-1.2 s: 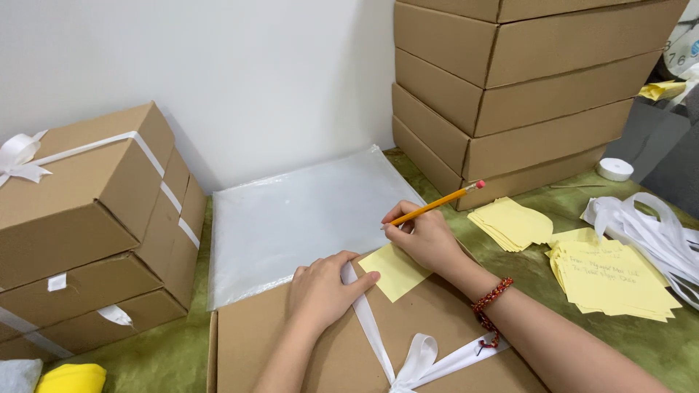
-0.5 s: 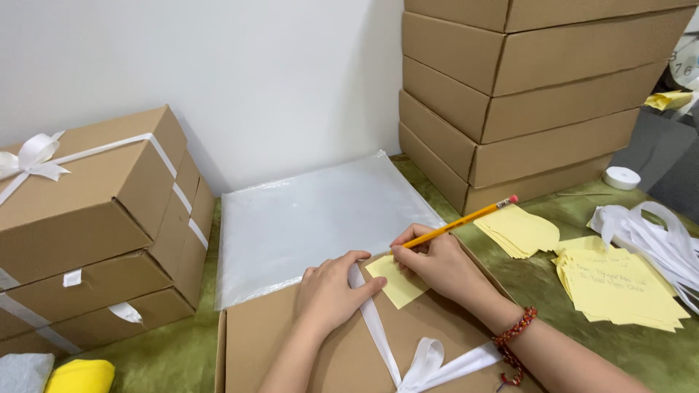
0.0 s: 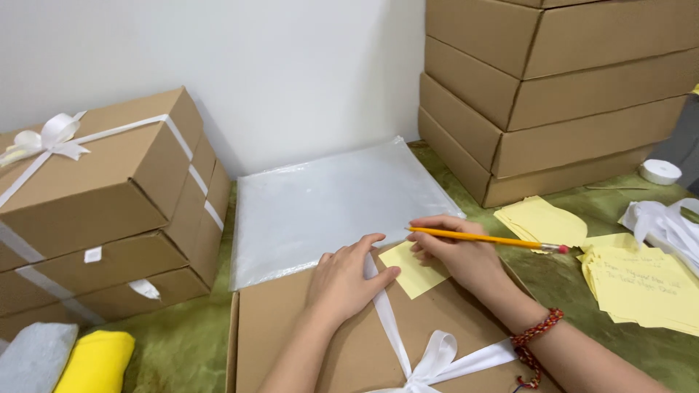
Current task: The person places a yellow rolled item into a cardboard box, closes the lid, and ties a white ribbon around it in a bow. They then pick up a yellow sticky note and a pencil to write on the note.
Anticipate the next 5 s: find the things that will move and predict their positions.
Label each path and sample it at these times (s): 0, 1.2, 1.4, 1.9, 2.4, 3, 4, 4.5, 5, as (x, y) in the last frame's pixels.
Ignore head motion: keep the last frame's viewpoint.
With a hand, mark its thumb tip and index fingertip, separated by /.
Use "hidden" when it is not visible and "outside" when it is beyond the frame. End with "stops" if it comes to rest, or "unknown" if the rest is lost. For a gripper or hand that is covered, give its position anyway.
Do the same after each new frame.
yellow pencil with pink eraser: (486, 238) (459, 228) (458, 232) (461, 228) (463, 220) (464, 218) (473, 214) (474, 209) (476, 206)
left hand: (395, 270)/(383, 241) (393, 276)/(384, 247) (395, 276)/(383, 247) (395, 277)/(385, 247) (397, 276)/(385, 247) (397, 277)/(385, 247) (395, 276)/(394, 247) stops
right hand: (411, 236)/(408, 227) (399, 259)/(392, 253) (397, 260)/(392, 254) (398, 259)/(394, 252) (402, 258)/(399, 251) (406, 255)/(401, 249) (412, 247)/(409, 243) stops

